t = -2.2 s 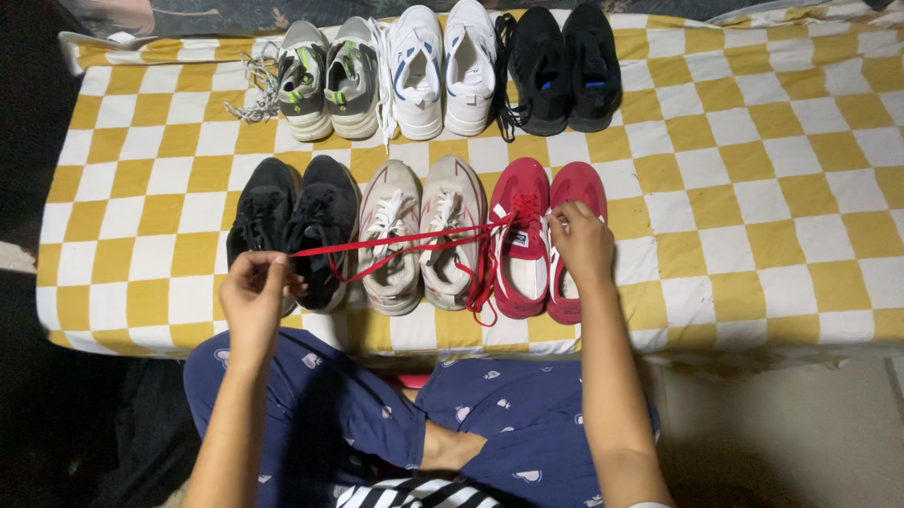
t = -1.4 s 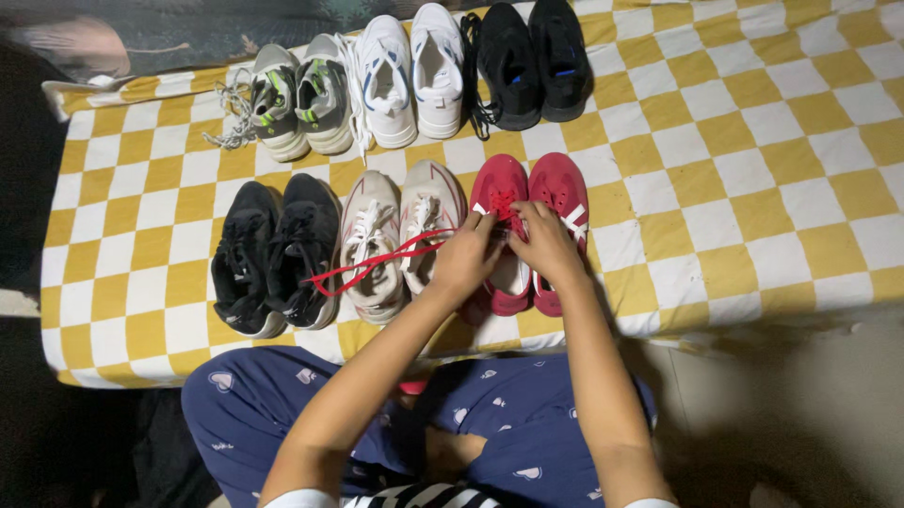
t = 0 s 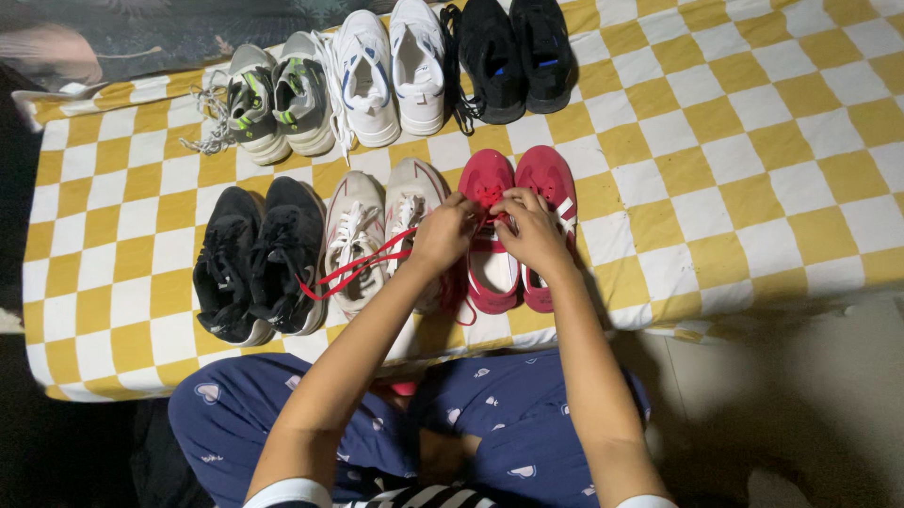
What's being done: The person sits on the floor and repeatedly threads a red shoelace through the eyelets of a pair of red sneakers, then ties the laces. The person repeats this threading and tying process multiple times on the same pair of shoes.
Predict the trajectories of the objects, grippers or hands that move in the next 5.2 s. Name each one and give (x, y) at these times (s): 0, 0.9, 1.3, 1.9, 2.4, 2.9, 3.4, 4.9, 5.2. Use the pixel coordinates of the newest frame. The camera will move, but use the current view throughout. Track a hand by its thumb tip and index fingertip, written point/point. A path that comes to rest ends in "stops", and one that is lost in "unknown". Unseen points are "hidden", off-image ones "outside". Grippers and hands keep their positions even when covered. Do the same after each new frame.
red shoelace: (395, 250) (393, 249) (395, 248) (463, 231) (459, 220) (444, 221) (432, 217) (458, 208) (478, 199)
left hand: (469, 226)/(474, 212) (476, 218)/(467, 207) (479, 218)/(470, 213) (466, 218)/(463, 221) (459, 201)/(454, 210) (444, 213)/(447, 217) (397, 203)/(414, 206) (425, 196)/(432, 186) (457, 186)/(466, 168)
right hand: (498, 227)/(497, 213) (491, 220)/(496, 216) (498, 238)/(505, 198) (510, 231)/(499, 202) (510, 230)/(499, 203) (510, 233)/(500, 204) (510, 231)/(500, 204) (521, 214)/(515, 207) (522, 215)/(514, 208)

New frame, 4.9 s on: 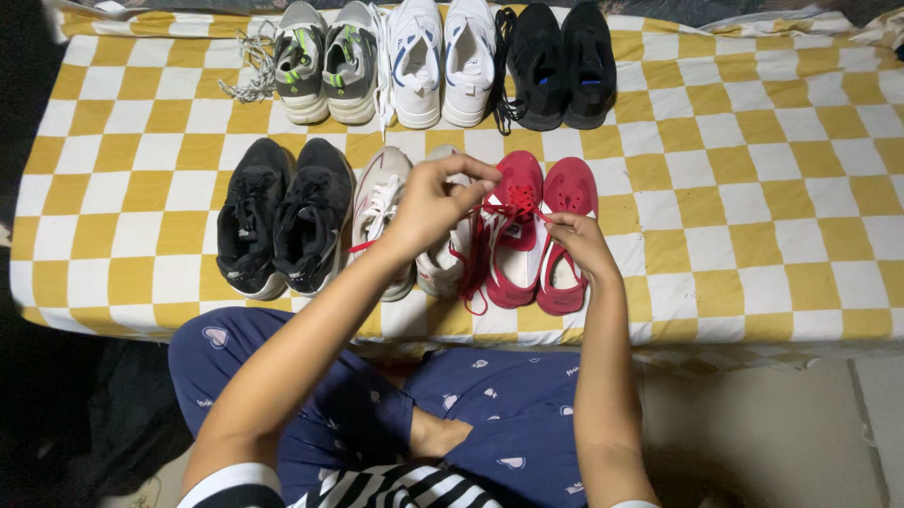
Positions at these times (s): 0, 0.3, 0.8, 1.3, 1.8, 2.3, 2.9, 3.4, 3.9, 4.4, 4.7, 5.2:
red shoelace: (497, 210) (513, 206) (454, 219) (459, 218) (545, 220) (595, 225) (611, 231) (611, 235) (591, 242) (543, 226) (545, 228) (536, 223)
left hand: (486, 191)/(493, 183) (502, 189)/(513, 173) (521, 217)/(518, 217) (527, 216)/(524, 217) (518, 210)/(518, 212) (524, 210)/(532, 205) (528, 210)/(539, 206) (526, 218)/(537, 214) (534, 226)/(546, 213) (533, 220)/(543, 212) (519, 219)/(520, 198) (507, 239)/(501, 228)
right hand: (547, 228)/(541, 220) (548, 228)/(541, 221) (549, 229)/(541, 222) (548, 229)/(542, 221) (603, 212)/(604, 207) (762, 237)/(762, 235) (794, 255)/(791, 252) (807, 262)/(802, 258) (714, 235)/(714, 231) (549, 232)/(550, 225) (565, 239)/(563, 241) (555, 241)/(555, 241)

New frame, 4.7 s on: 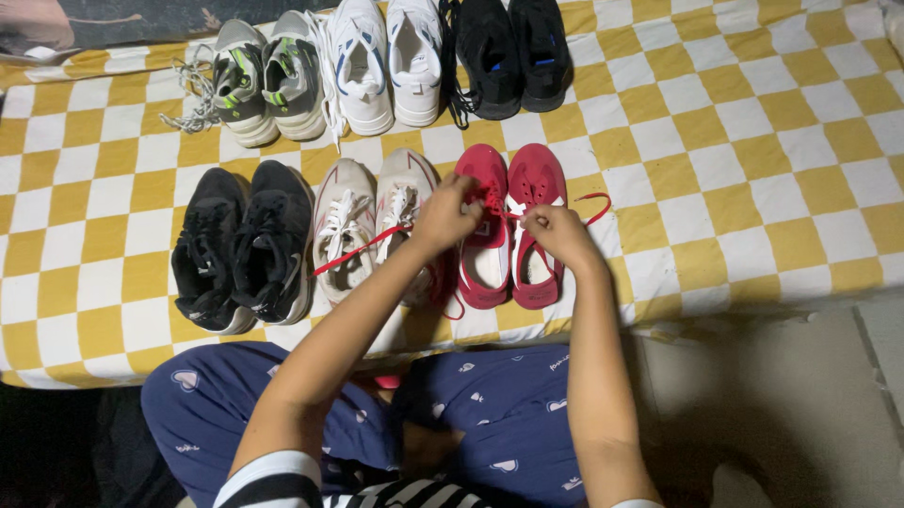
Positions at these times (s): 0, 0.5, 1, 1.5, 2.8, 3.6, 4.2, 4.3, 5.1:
red shoelace: (506, 214) (496, 210) (505, 214) (500, 210) (527, 218) (511, 213) (510, 211) (509, 210) (535, 220)
left hand: (477, 209)/(476, 188) (469, 231)/(461, 220) (461, 223)/(454, 211) (450, 215)/(450, 211) (489, 226)/(493, 205) (493, 220)/(496, 211) (485, 230)/(492, 205) (485, 228)/(492, 205) (475, 225)/(482, 205)
right hand: (526, 223)/(526, 225) (517, 227)/(518, 227) (541, 226)/(542, 238) (561, 205)/(558, 219) (557, 204)/(571, 188) (515, 215)/(516, 211) (517, 213)/(517, 214) (514, 213)/(512, 212) (620, 235)/(610, 250)

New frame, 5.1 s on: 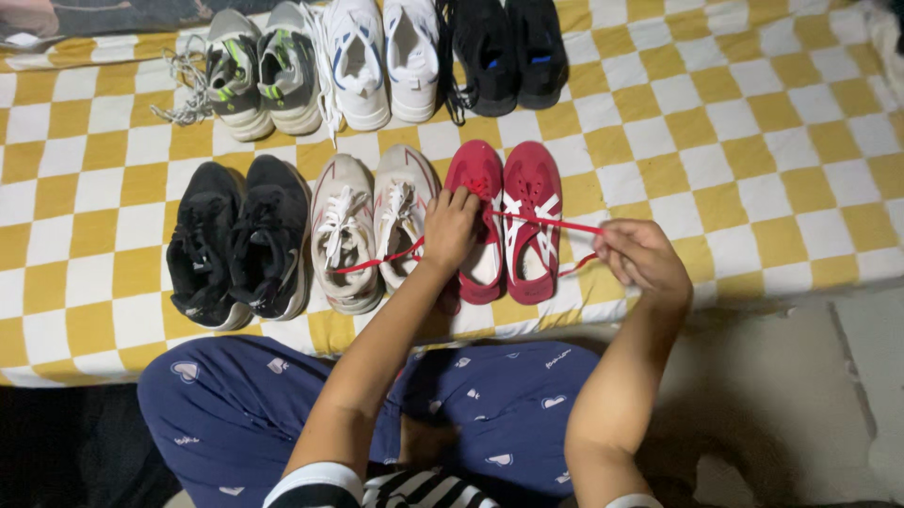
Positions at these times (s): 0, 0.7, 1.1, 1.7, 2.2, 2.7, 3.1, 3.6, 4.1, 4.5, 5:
red shoelace: (530, 219) (545, 231) (506, 240) (484, 221) (479, 222) (478, 226) (458, 214) (391, 218) (386, 223) (395, 232) (476, 218)
left hand: (470, 224)/(477, 204) (469, 225)/(468, 209) (469, 227)/(471, 213) (474, 240)/(466, 230) (475, 230)/(475, 225) (469, 221)/(468, 226) (412, 199)/(410, 203) (306, 210)/(311, 217) (284, 211)/(285, 211) (369, 242)/(369, 234) (469, 210)/(467, 203)
right hand: (613, 234)/(603, 248) (756, 263)/(724, 278) (651, 209)/(617, 213) (508, 221)/(509, 214) (485, 222)/(489, 214) (488, 228)/(497, 225) (525, 205)/(536, 222) (504, 206)/(526, 209) (510, 229)/(514, 212) (480, 228)/(484, 219) (490, 233)/(495, 215)

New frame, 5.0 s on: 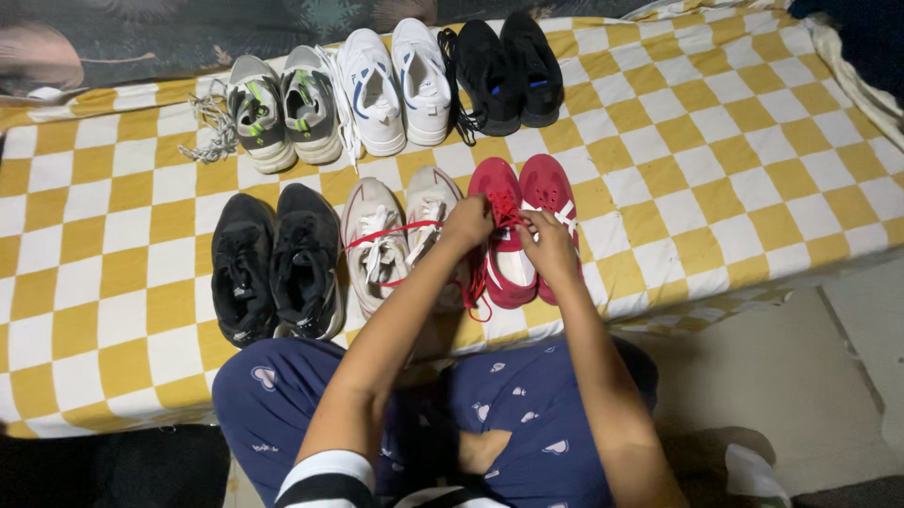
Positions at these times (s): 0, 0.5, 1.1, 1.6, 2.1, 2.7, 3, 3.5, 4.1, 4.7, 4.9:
red shoelace: (494, 219) (481, 227) (483, 220) (496, 218) (510, 220) (504, 216) (504, 214) (523, 217) (578, 207) (526, 217) (512, 215)
left hand: (488, 212)/(484, 207) (491, 200)/(484, 218) (415, 147)/(419, 175) (448, 128)/(495, 163) (503, 224)/(513, 223) (506, 224)/(500, 227) (508, 221)/(498, 227) (508, 216)/(507, 222) (514, 210)/(521, 203) (484, 190)/(488, 186) (493, 212)/(498, 206)
right hand: (517, 227)/(519, 212) (522, 231)/(526, 216) (523, 230)/(526, 220) (525, 228)/(527, 220) (527, 227)/(527, 217) (529, 227)/(527, 217) (529, 225)/(527, 215) (556, 209)/(555, 209) (728, 188)/(728, 190) (631, 207)/(636, 190) (550, 217)/(549, 200)

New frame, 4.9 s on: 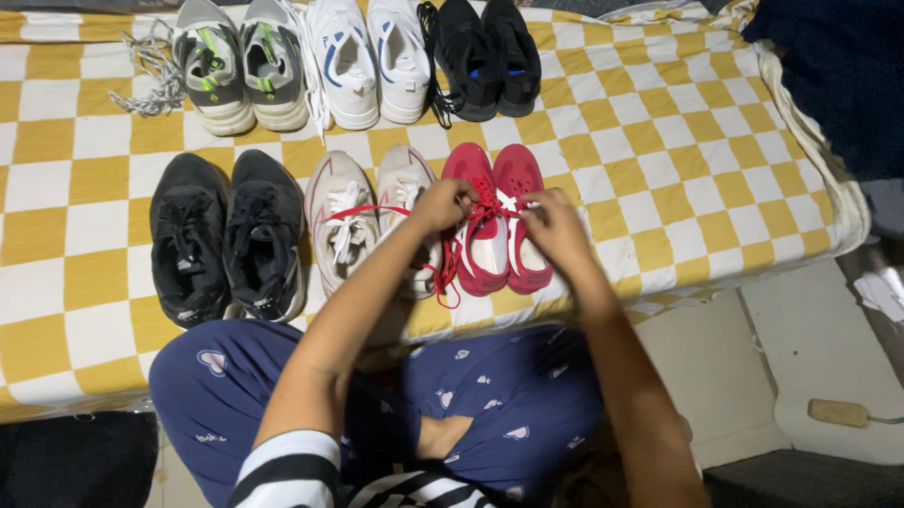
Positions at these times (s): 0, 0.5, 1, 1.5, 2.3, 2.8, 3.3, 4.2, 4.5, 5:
left hand: (467, 205)/(472, 200) (493, 218)/(487, 210) (492, 210)/(477, 189) (469, 225)/(462, 208) (473, 226)/(457, 228) (478, 239)/(474, 215) (480, 234)/(479, 222) (475, 229)/(478, 216) (470, 220)/(469, 215) (464, 247)/(469, 246)
right hand: (526, 216)/(527, 199) (514, 206)/(515, 208) (515, 209)/(517, 211) (502, 221)/(512, 204) (507, 226)/(495, 218) (520, 234)/(513, 222) (519, 214)/(496, 212) (522, 198)/(496, 197) (523, 203)/(495, 206) (526, 233)/(497, 232)

